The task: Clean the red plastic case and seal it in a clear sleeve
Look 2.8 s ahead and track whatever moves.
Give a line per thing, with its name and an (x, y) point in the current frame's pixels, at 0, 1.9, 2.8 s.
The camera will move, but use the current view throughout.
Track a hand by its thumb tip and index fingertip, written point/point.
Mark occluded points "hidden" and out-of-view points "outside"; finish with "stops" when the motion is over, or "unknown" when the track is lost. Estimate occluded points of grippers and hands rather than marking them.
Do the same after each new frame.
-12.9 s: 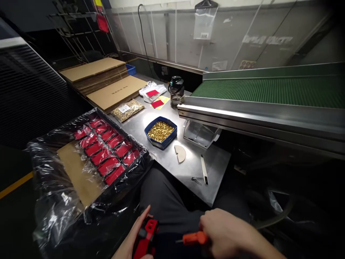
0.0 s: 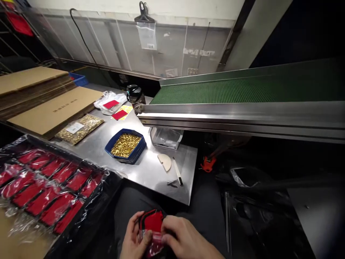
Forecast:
red plastic case with black trim: (153, 229) (181, 239) (195, 238)
clear plastic sleeve: (153, 242) (187, 232) (193, 239)
left hand: (152, 227)/(143, 214) (177, 244)/(178, 231) outside/(181, 212)
right hand: (164, 242)/(163, 241) (182, 258)/(183, 258) (197, 250)/(187, 243)

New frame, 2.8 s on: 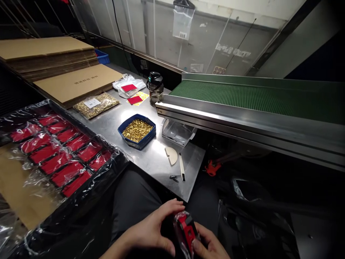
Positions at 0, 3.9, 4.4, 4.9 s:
red plastic case with black trim: (187, 233) (36, 218) stops
clear plastic sleeve: (184, 234) (36, 218) stops
small brass inserts: hidden (133, 126) (126, 131) (157, 156)
right hand: (195, 245)/(184, 236) (130, 131)/(133, 129) (121, 130)/(124, 134) (158, 156)/(157, 157)

